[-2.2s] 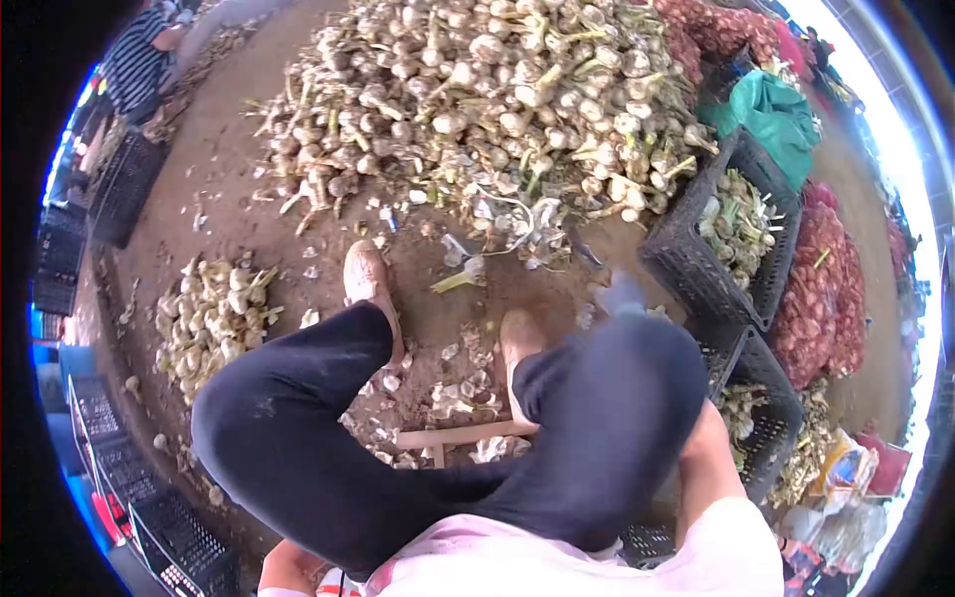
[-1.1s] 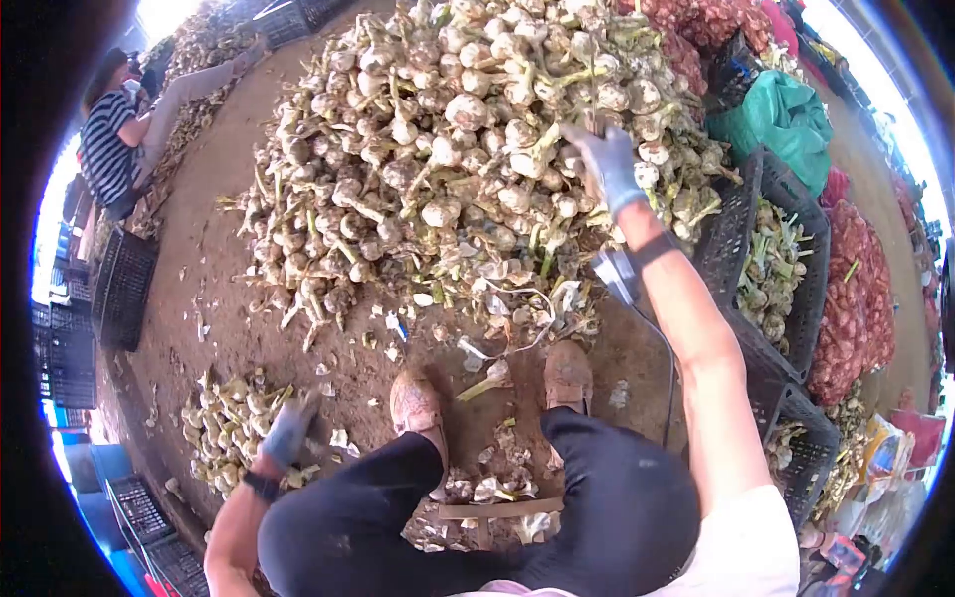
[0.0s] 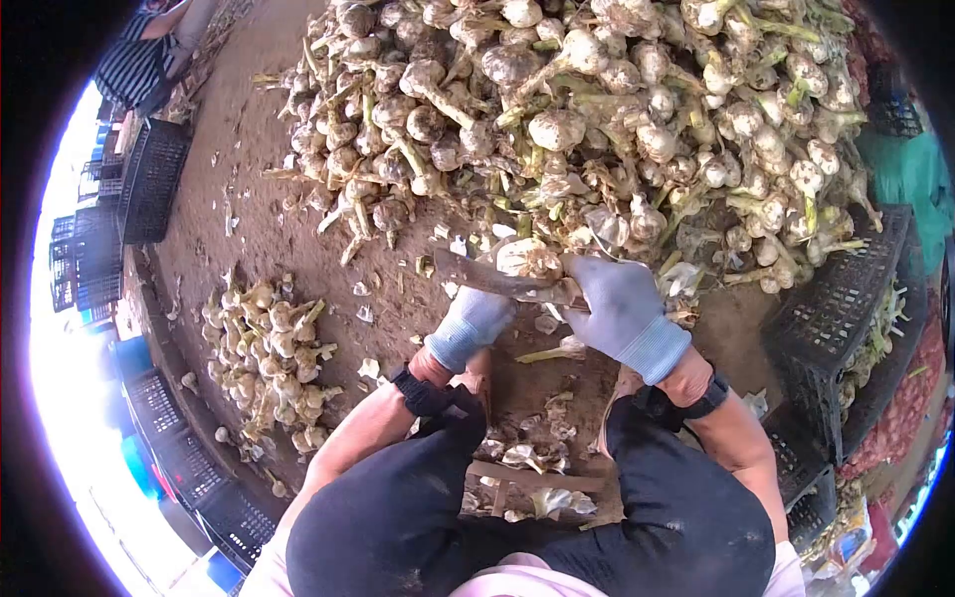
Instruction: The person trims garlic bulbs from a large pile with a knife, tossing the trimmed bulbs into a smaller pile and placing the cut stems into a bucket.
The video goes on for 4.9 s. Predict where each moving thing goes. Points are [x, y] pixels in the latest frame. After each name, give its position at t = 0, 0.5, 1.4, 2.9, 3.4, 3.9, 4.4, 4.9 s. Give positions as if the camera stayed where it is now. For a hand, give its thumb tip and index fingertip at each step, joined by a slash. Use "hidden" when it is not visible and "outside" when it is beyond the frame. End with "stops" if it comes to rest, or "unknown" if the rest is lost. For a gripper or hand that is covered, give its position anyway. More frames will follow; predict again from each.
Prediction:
curved metal knife: [500, 279] [521, 275] [573, 218] [544, 267] [523, 278] [591, 246] [626, 191] [558, 219]
large garlic bulb with stem: [527, 261] [536, 265] [555, 257] [536, 242] [553, 256] [554, 283] [578, 238] [563, 253]
left hand: [526, 302]/[547, 269] [525, 295]/[545, 264] [534, 279]/[556, 249] [535, 267]/[545, 252] [546, 281]/[557, 256] [558, 278]/[570, 274] [537, 218]/[524, 191] [582, 249]/[575, 243]
right hand: [569, 305]/[578, 281] [595, 293]/[595, 264] [565, 285]/[572, 268] [585, 291]/[585, 257] [591, 303]/[597, 269] [636, 274]/[641, 252] [596, 262]/[591, 268] [609, 259]/[605, 226]

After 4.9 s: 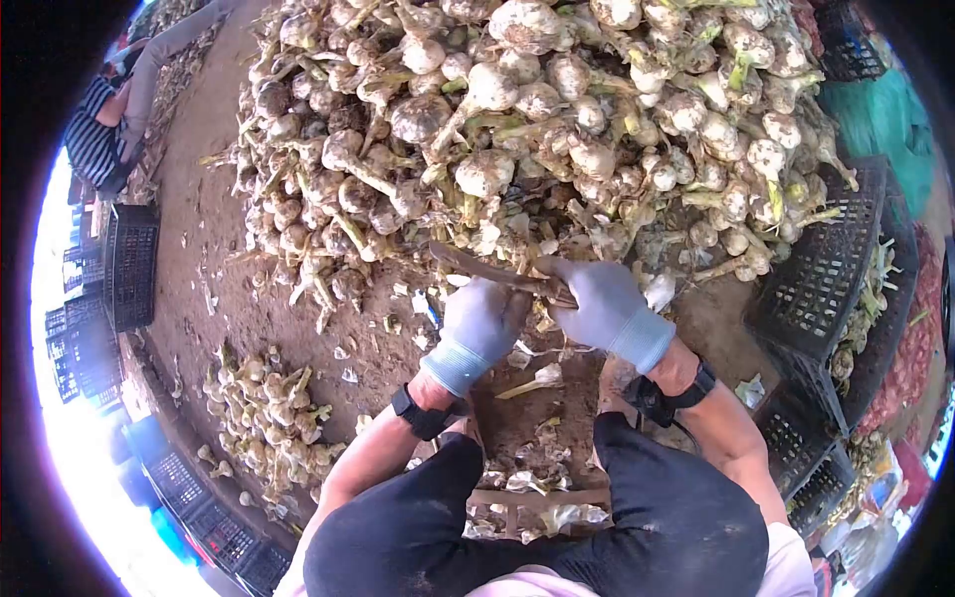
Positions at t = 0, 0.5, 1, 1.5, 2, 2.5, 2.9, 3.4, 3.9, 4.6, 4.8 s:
curved metal knife: [497, 273] [637, 193] [492, 399] [502, 322] [655, 285] [557, 244] [528, 268] [638, 196] [563, 257] [522, 328] [664, 293]
large garlic bulb with stem: [510, 303] [227, 382] hidden hidden hidden hidden hidden hidden hidden hidden hidden
garlic bulb with stem: hidden hidden [553, 282] [530, 299] [540, 315] [536, 303] [533, 297] [233, 391] hidden hidden hidden
garlic bulb with stem: hidden hidden [610, 240] [610, 240] [610, 240] [610, 240] [610, 240] [610, 240] [538, 297] [538, 310] [531, 327]
left hand: [528, 295]/[522, 288] [238, 374]/[220, 372] [568, 328]/[573, 298] [522, 333]/[543, 308] [544, 320]/[545, 308] [547, 300]/[543, 284] [547, 285]/[542, 277] [251, 365]/[233, 355] [556, 330]/[570, 311] [535, 335]/[543, 311] [540, 344]/[539, 314]
right hand: [555, 303]/[547, 268] [631, 233]/[659, 198] [563, 364]/[549, 338] [573, 337]/[581, 312] [607, 318]/[620, 304] [563, 315]/[563, 318] [583, 306]/[590, 291] [635, 230]/[652, 222] [571, 331]/[565, 286] [591, 320]/[592, 302] [634, 307]/[653, 312]

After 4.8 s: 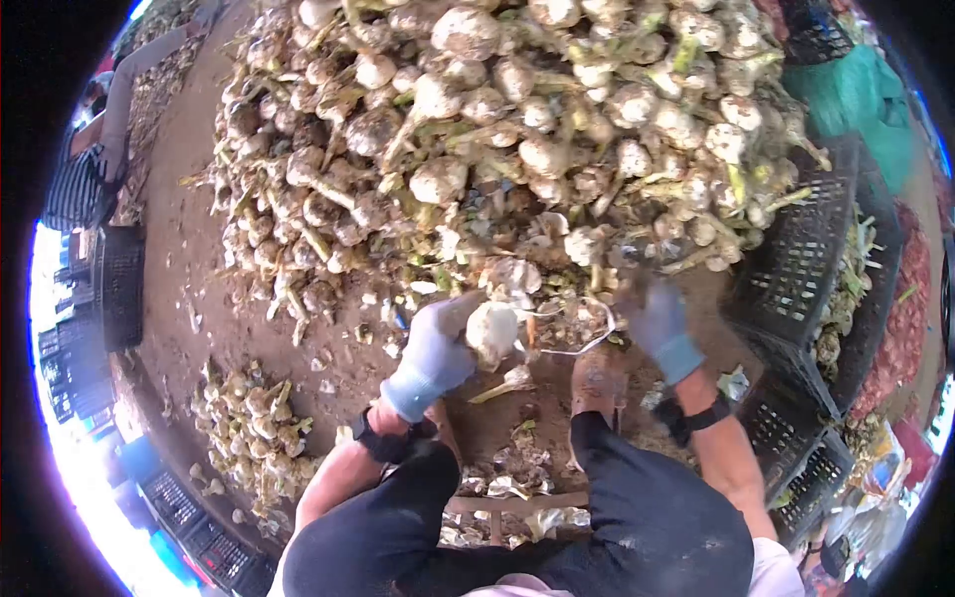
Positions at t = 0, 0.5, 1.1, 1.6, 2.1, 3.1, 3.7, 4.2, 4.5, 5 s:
curved metal knife: [627, 287] [503, 245] [481, 393] [603, 190] [536, 297] [600, 279] [516, 283] [635, 210] [638, 225] [483, 320]
garlic bulb with stem: [492, 328] [484, 298] [218, 396] hidden hidden hidden hidden hidden hidden hidden
garlic bulb with stem: [583, 246] [583, 246] [583, 246] [592, 237] [489, 296] [494, 319] [474, 306] [235, 382] hidden hidden
garlic bulb with stem: hidden hidden hidden hidden hidden hidden hidden hidden [634, 249] [491, 302]
left hand: [497, 344]/[495, 313] [496, 305]/[502, 294] [211, 396]/[204, 383] [454, 315]/[471, 309] [502, 338]/[507, 296] [494, 330]/[494, 307] [488, 309]/[488, 301] [256, 362]/[239, 354] [396, 316]/[395, 284] [476, 330]/[488, 295]
right hand: [596, 302]/[618, 307] [514, 313]/[522, 313] [541, 389]/[524, 355] [581, 248]/[590, 239] [560, 334]/[554, 300] [570, 309]/[575, 282] [520, 313]/[531, 298] [658, 250]/[673, 221] [625, 248]/[636, 234] [521, 339]/[535, 310]

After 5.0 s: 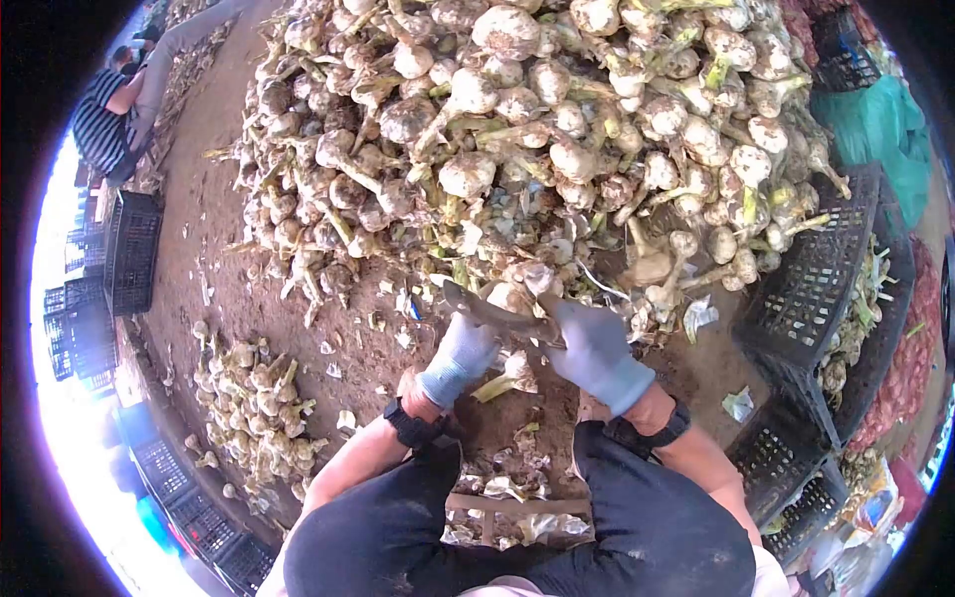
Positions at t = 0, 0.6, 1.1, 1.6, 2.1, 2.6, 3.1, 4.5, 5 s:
curved metal knife: [500, 316] [590, 269] [531, 234] [606, 260] [564, 225] [477, 334] [620, 273] [577, 196] [511, 307]
garlic bulb with stem: [509, 300] [491, 312] [501, 305] [275, 320] hidden hidden hidden hidden hidden
large garlic bulb with stem: [651, 266] [651, 266] [651, 266] [656, 250] [527, 305] [502, 315] [510, 347] hidden hidden
left hand: [492, 326]/[506, 293] [498, 312]/[506, 294] [510, 315]/[508, 291] [285, 312]/[284, 300] [536, 325]/[530, 258] [492, 342]/[511, 318] [504, 330]/[517, 322] [359, 308]/[363, 289] [505, 346]/[529, 334]
right hand: [536, 339]/[552, 312] [613, 305]/[626, 286] [521, 295]/[528, 301] [633, 306]/[653, 267] [539, 287]/[546, 287] [540, 350]/[547, 323] [625, 298]/[633, 290] [614, 232]/[619, 183] [535, 320]/[514, 285]

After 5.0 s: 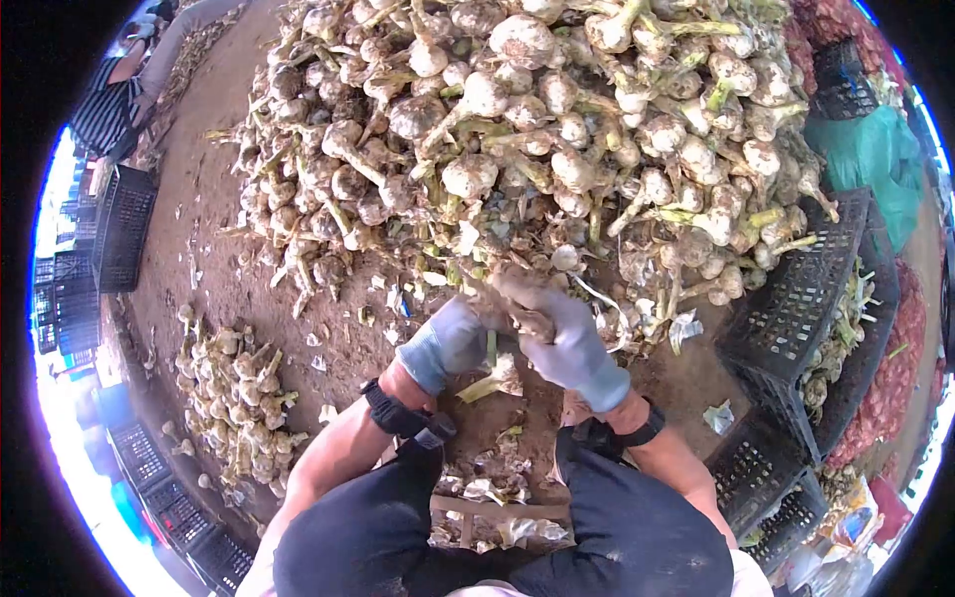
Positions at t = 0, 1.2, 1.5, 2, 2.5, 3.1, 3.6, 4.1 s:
curved metal knife: [507, 306] [572, 229] [527, 253] [522, 242] [530, 265] [523, 262] [575, 251] [610, 244]
dirty garlic bulb with stem: [495, 303] [523, 303] [512, 296] [505, 299] [505, 306] [516, 310] [535, 318] [544, 326]
left hand: [497, 345]/[521, 334] [524, 312]/[528, 293] [516, 309]/[518, 284] [502, 288]/[518, 299] [506, 290]/[515, 310] [501, 305]/[521, 320] [521, 310]/[524, 317] [527, 348]/[538, 328]
right hand: [529, 320]/[512, 284] [544, 301]/[532, 286] [517, 314]/[533, 279] [524, 317]/[524, 292] [521, 313]/[530, 285] [532, 328]/[517, 286] [542, 316]/[537, 298] [562, 319]/[550, 298]

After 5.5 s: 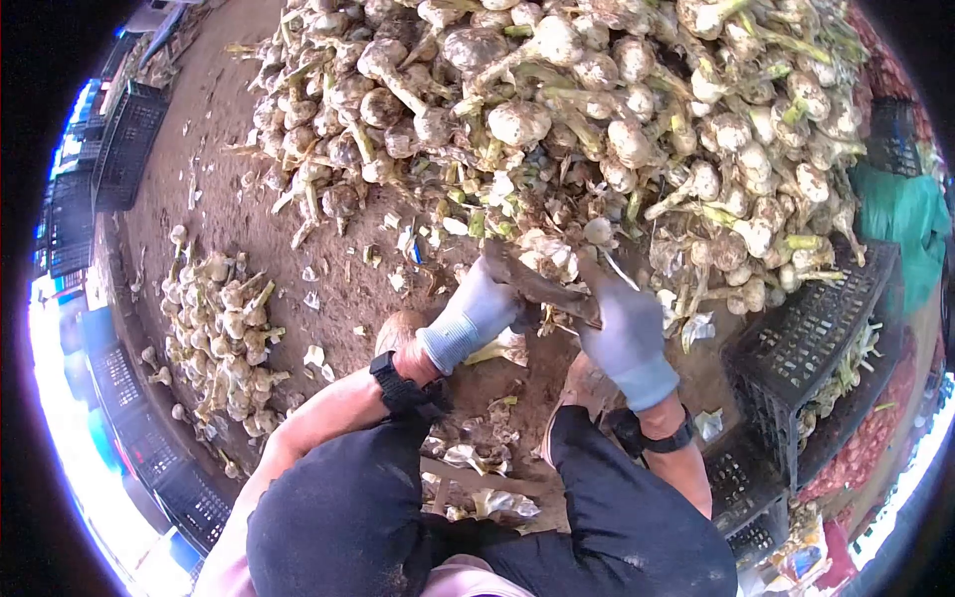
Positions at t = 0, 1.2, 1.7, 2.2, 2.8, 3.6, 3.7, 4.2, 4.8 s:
curved metal knife: [540, 287] [555, 262] [594, 246] [728, 244] [632, 240] [518, 305] [523, 304] [551, 270] [555, 255]
dirty garlic bulb with stem: [534, 273] [542, 296] [512, 260] [235, 267] hidden hidden hidden hidden hidden
garlic bulb with stem: hidden hidden hidden [743, 261] [574, 276] [522, 283] [524, 284] [546, 301] [528, 264]
left hand: [518, 295]/[539, 277] [543, 311]/[542, 282] [526, 259]/[532, 256] [248, 252]/[244, 244] [556, 293]/[565, 239] [504, 330]/[530, 304] [507, 328]/[526, 304] [527, 292]/[548, 270] [527, 276]/[530, 255]
right hand: [583, 302]/[588, 259] [553, 314]/[560, 291] [570, 289]/[574, 278] [711, 282]/[745, 273] [610, 297]/[603, 270] [571, 316]/[573, 296] [578, 315]/[577, 295] [540, 309]/[560, 280] [588, 301]/[595, 274]

